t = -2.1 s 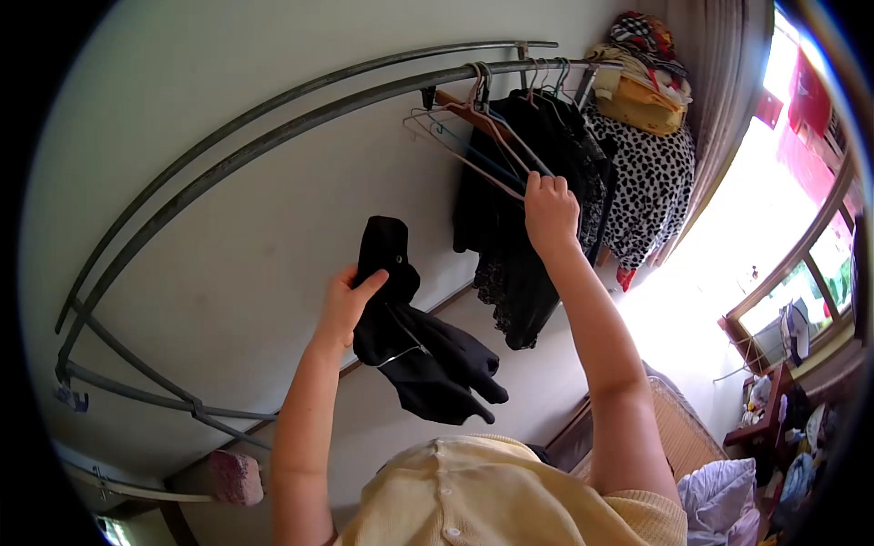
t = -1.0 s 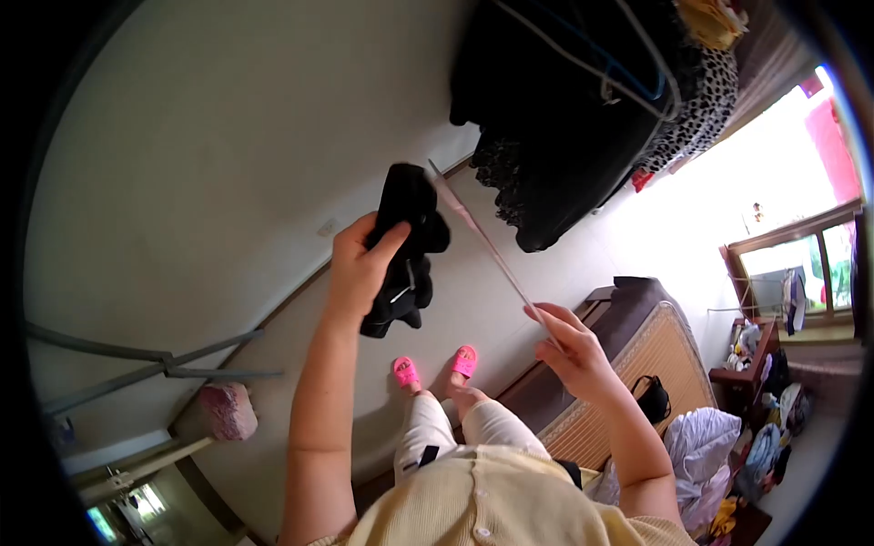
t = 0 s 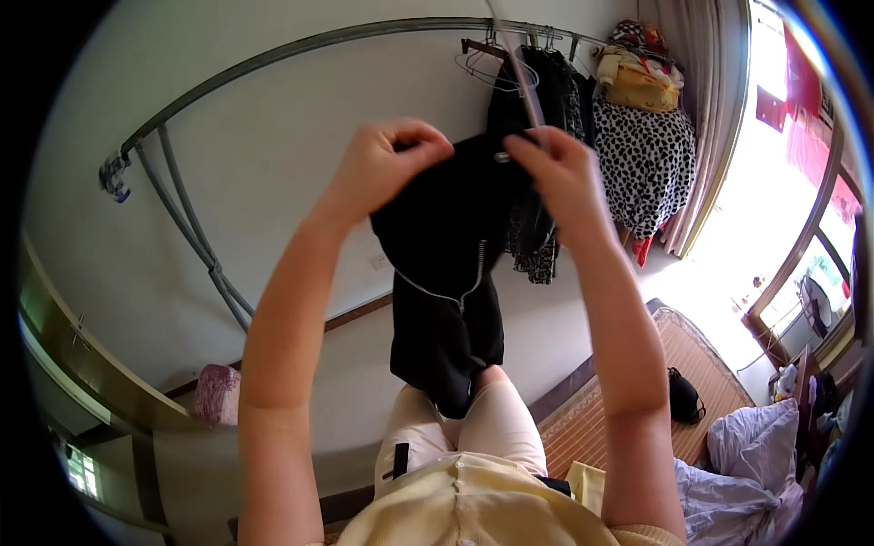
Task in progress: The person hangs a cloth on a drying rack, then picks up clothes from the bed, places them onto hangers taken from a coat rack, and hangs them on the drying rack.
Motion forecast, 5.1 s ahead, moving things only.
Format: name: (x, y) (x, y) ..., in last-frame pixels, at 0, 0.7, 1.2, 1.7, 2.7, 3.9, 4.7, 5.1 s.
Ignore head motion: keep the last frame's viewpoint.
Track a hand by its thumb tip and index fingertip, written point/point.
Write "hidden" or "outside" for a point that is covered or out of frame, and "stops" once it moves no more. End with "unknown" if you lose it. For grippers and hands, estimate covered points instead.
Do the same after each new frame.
black zip-up jacket: (448, 259) (463, 391) (445, 371) (446, 360) (442, 359) (439, 378) (460, 325) (447, 338)
pink clothes hanger: (526, 89) (588, 337) (529, 348) (488, 334) (440, 332) (432, 329) (426, 309) (413, 300)
left hand: (445, 158)/(444, 149) (425, 330)/(436, 345) (423, 298)/(433, 314) (424, 292)/(433, 306) (410, 307)/(410, 313) (377, 319)/(379, 322) (390, 303)/(389, 305) (409, 303)/(407, 304)
right hand: (513, 143)/(517, 148) (608, 388)/(599, 392) (620, 376)/(604, 395) (557, 338)/(560, 346) (527, 317)/(520, 319) (508, 361)/(509, 360) (538, 278)/(538, 273) (504, 299)/(507, 290)

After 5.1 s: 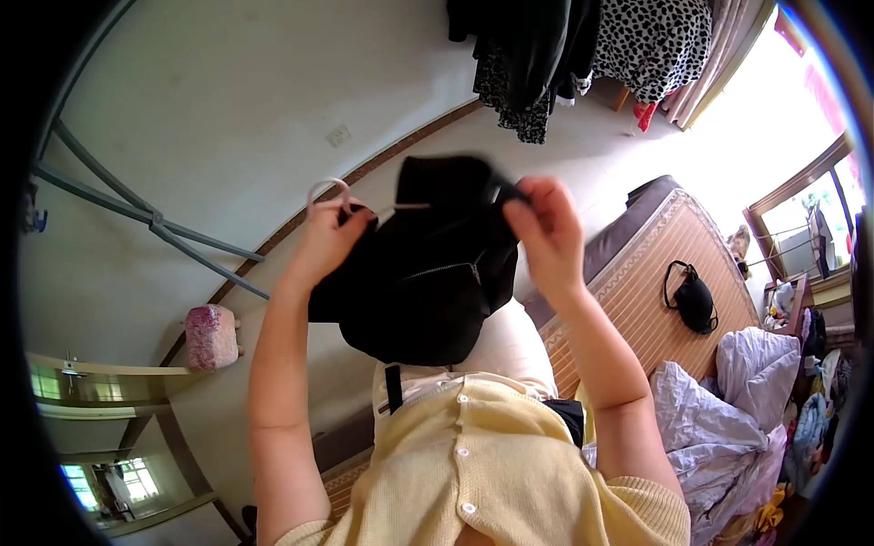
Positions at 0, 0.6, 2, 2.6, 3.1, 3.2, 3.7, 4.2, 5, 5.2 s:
black zip-up jacket: (423, 266) (399, 207) (336, 58) (304, 79) (303, 73) (300, 73) (347, 59) (344, 64) (309, 85) (319, 87)
pink clothes hanger: (369, 209) (301, 132) outside outside outside outside outside outside outside outside
left hand: (363, 216)/(361, 215) (276, 102)/(282, 118) (133, 42)/(145, 27) (110, 101)/(127, 91) (115, 92)/(150, 79) (118, 101)/(145, 85) (144, 47)/(156, 48) (122, 72)/(133, 71) (138, 87)/(147, 91) (129, 96)/(137, 96)
right hand: (508, 205)/(512, 189) (510, 110)/(515, 54) outside outside stops

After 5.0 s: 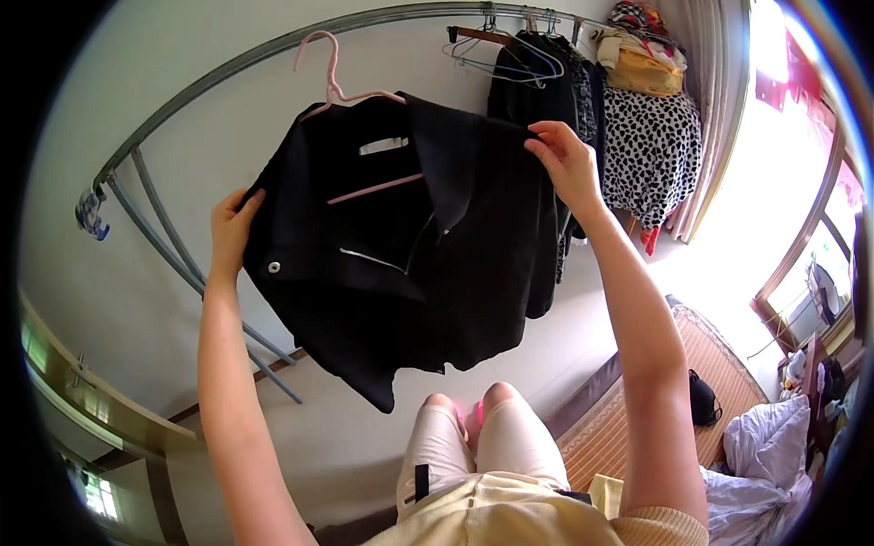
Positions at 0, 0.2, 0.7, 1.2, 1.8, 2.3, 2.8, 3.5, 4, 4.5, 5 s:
black zip-up jacket: (407, 246) (402, 241) (366, 254) (330, 273) (325, 267) (309, 253) (300, 245) (310, 224) (318, 218) (335, 213) (353, 209)
pink clothes hanger: (355, 136) (344, 135) (350, 169) (337, 156) (295, 151) hidden hidden hidden (361, 111) (393, 106) (318, 103)
left hand: (262, 191)/(266, 196) (252, 194)/(255, 195) (236, 186)/(230, 187) (234, 175)/(229, 185) (208, 181)/(201, 187) (195, 176)/(179, 178) (163, 146)/(160, 145) (173, 152)/(173, 144) (215, 147)/(218, 147) (224, 150)/(228, 151) (223, 174)/(228, 172)
right hand: (527, 145)/(535, 125) (551, 132)/(548, 130) (527, 200)/(532, 205) (470, 266)/(457, 245) (374, 391)/(368, 380) (355, 342)/(335, 321) (404, 325)/(397, 294) (412, 344)/(405, 334) (394, 343)/(381, 335) (291, 350)/(267, 336) (419, 259)/(406, 246)

